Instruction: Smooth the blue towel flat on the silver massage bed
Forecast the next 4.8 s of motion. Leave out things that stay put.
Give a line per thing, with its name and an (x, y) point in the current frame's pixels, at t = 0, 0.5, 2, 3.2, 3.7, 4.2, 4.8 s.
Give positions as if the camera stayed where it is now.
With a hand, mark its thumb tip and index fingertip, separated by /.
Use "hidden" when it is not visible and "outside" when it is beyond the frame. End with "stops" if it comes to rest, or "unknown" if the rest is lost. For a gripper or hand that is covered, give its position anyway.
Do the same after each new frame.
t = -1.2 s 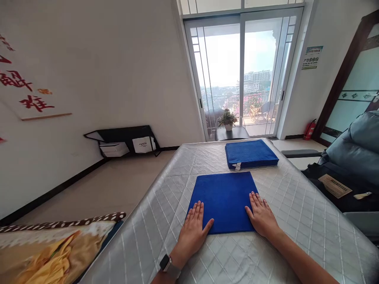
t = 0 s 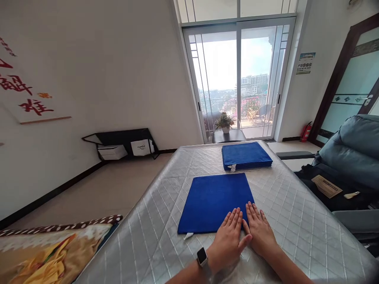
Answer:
blue towel: (218, 202) (218, 202) (221, 203) (220, 216) (237, 222) (254, 203) (245, 129)
left hand: (249, 240)/(245, 215) (201, 238)/(196, 217) unknown
right hand: (243, 221)/(246, 206) (243, 220)/(246, 205) (250, 224)/(250, 227) (276, 236)/(265, 236) unknown

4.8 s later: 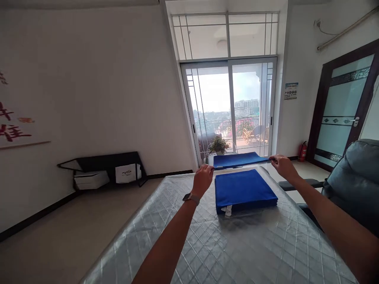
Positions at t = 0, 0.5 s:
blue towel: (240, 160) (242, 185)
left hand: (213, 171)/(214, 170) (220, 204)/(222, 204)
right hand: (272, 162)/(268, 160) (273, 195)/(271, 193)

